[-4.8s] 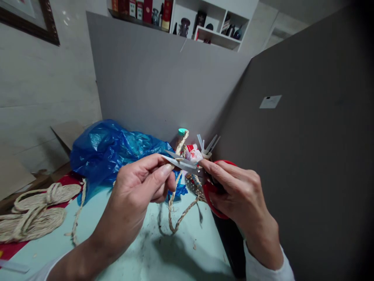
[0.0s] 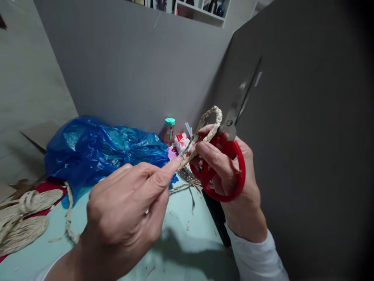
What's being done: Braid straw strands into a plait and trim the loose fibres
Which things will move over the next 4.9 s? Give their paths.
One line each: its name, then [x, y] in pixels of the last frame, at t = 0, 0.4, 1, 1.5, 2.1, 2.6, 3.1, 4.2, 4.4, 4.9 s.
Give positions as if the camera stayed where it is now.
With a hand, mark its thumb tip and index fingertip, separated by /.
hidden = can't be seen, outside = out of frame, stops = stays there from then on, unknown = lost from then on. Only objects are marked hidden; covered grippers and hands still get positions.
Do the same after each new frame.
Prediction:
red-handled scissors: [227, 131] [235, 134] [228, 131] [187, 160] [190, 165] [188, 162] [211, 136] [249, 127] [249, 126] [240, 129]
braided straw plait: [187, 159] [189, 172] [167, 152] [146, 146] [144, 148] [143, 149] [173, 161] [193, 161] [195, 157] [192, 160]
left hand: [163, 180]/[183, 160] [183, 177]/[192, 181] [157, 165]/[163, 166] [137, 158]/[146, 163] [139, 158]/[148, 162] [142, 158]/[148, 162] [162, 172]/[176, 165] [180, 178]/[191, 170] [174, 179]/[188, 160] [171, 183]/[190, 168]
right hand: [196, 144]/[201, 137] [197, 161]/[204, 139] [203, 143]/[207, 137] [182, 172]/[178, 149] [198, 171]/[184, 153] [199, 163]/[187, 153] [176, 164]/[185, 139] [229, 132]/[227, 136] [218, 132]/[228, 135] [213, 133]/[221, 132]

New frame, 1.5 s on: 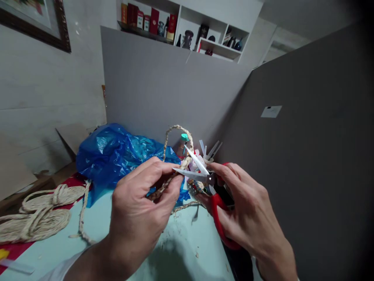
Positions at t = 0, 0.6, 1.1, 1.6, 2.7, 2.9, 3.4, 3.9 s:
red-handled scissors: [212, 181] [214, 186] [213, 183] [243, 165] [277, 162] [276, 161] [269, 162] [261, 161]
braided straw plait: [183, 165] [184, 167] [184, 168] [206, 181] [221, 184] [222, 180] [221, 183] [219, 182]
left hand: [175, 174]/[184, 179] [178, 174]/[188, 179] [181, 174]/[189, 180] [194, 189]/[210, 186] [207, 197]/[217, 192] [200, 197]/[216, 182] [197, 201]/[219, 190] [201, 195]/[213, 202]
right hand: [206, 192]/[204, 170] [222, 193]/[209, 174] [223, 186]/[213, 174] [210, 185]/[215, 163] [258, 163]/[254, 166] [246, 161]/[254, 165] [242, 162]/[248, 161] [233, 175]/[234, 155]

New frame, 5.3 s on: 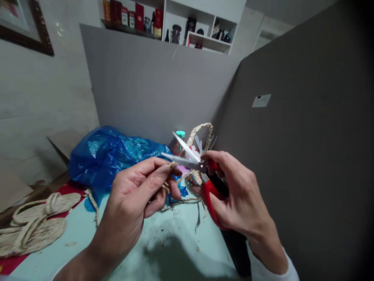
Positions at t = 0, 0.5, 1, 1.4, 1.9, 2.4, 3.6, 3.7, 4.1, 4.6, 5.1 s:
red-handled scissors: [203, 169] [195, 171] [197, 170] [193, 168] [196, 170] [231, 156] [252, 151] [248, 151] [213, 164] [207, 166] [210, 166]
braided straw plait: [177, 162] [166, 158] [172, 157] [176, 156] [180, 157] [194, 167] [203, 177] [202, 174] [189, 161] [178, 160] [180, 159]
left hand: [173, 165]/[178, 178] [163, 166]/[178, 167] [167, 165]/[179, 178] [170, 165]/[179, 178] [176, 167]/[182, 174] [186, 172]/[190, 179] [193, 187]/[195, 197] [192, 186]/[196, 190] [179, 172]/[185, 161] [174, 166]/[179, 155] [174, 167]/[180, 156]
right hand: [203, 184]/[201, 163] [197, 180]/[192, 160] [208, 173]/[197, 163] [204, 171]/[194, 164] [204, 170]/[197, 170] [207, 165]/[212, 153] [227, 151]/[237, 154] [225, 151]/[233, 154] [202, 177]/[211, 161] [210, 179]/[204, 160] [215, 172]/[206, 167]

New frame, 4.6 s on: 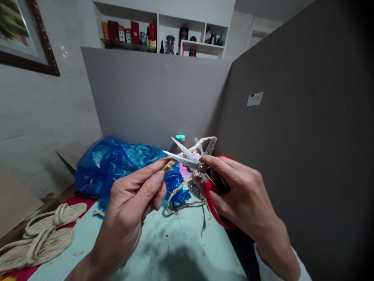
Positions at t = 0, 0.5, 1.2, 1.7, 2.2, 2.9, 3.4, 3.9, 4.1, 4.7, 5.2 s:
red-handled scissors: [202, 168] [206, 168] [195, 175] [199, 176] [197, 174] [195, 173] [227, 158] [233, 154] [234, 154] [226, 155] [195, 172]
braided straw plait: [171, 164] [173, 163] [167, 164] [165, 163] [171, 165] [170, 160] [183, 168] [199, 179] [201, 179] [193, 176] [169, 161]
left hand: [166, 170]/[172, 159] [168, 171]/[174, 160] [168, 171]/[176, 161] [165, 173]/[171, 159] [170, 180]/[179, 177] [168, 175]/[177, 182] [173, 175]/[180, 179] [197, 191]/[200, 207] [200, 194]/[200, 204] [187, 185]/[191, 195] [166, 172]/[174, 174]
right hand: [206, 180]/[199, 162] [211, 173]/[202, 169] [199, 185]/[192, 168] [199, 185]/[194, 164] [197, 178]/[192, 163] [206, 175]/[196, 172] [206, 164]/[205, 164] [209, 160]/[211, 156] [211, 157]/[214, 157] [206, 159]/[215, 159] [189, 187]/[194, 169]

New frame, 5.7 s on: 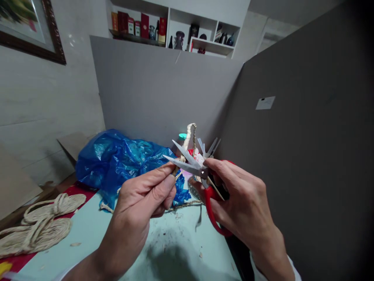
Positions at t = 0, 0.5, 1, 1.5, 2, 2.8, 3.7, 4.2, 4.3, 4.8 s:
red-handled scissors: [205, 174] [201, 173] [238, 159] [251, 154] [232, 160] [242, 156] [216, 165] [225, 161] [228, 158] [202, 171]
braided straw plait: [179, 162] [179, 162] [195, 165] [207, 174] [201, 177] [202, 181] [197, 174] [191, 173] [189, 170] [170, 158]
left hand: [178, 174]/[184, 174] [178, 173]/[183, 176] [184, 185]/[197, 170] [188, 193]/[205, 176] [199, 185]/[198, 191] [195, 190]/[201, 195] [189, 187]/[195, 182] [183, 181]/[187, 183] [181, 179]/[185, 180] [164, 169]/[172, 169]
right hand: [203, 184]/[200, 167] [207, 178]/[201, 179] [214, 164]/[215, 162] [222, 159]/[229, 151] [207, 171]/[210, 159] [216, 162]/[218, 158] [191, 181]/[207, 157] [199, 171]/[215, 153] [201, 169]/[216, 152] [197, 187]/[197, 162]

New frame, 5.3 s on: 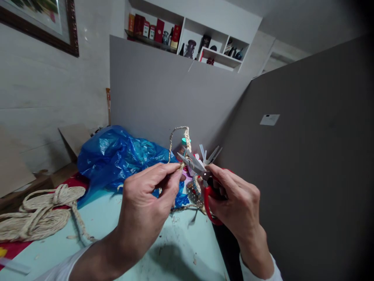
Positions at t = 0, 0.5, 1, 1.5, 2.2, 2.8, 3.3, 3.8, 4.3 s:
red-handled scissors: [206, 175] [208, 175] [235, 167] [241, 167] [269, 165] [270, 163] [213, 174] [212, 176] [214, 178]
braided straw plait: [182, 165] [184, 165] [204, 178] [209, 182] [213, 182] [220, 180] [191, 169] [189, 172] [190, 175]
left hand: [180, 171]/[188, 170] [180, 172]/[186, 171] [195, 188]/[206, 183] [206, 192]/[206, 185] [200, 192]/[207, 191] [201, 195]/[210, 185] [192, 173]/[196, 167] [189, 177]/[192, 170] [190, 180]/[189, 199]
right hand: [211, 185]/[205, 170] [215, 180]/[207, 172] [215, 173]/[216, 165] [219, 174]/[225, 165] [245, 167]/[249, 164] [239, 166]/[244, 164] [204, 188]/[211, 170] [209, 185]/[209, 168] [209, 182]/[210, 168]

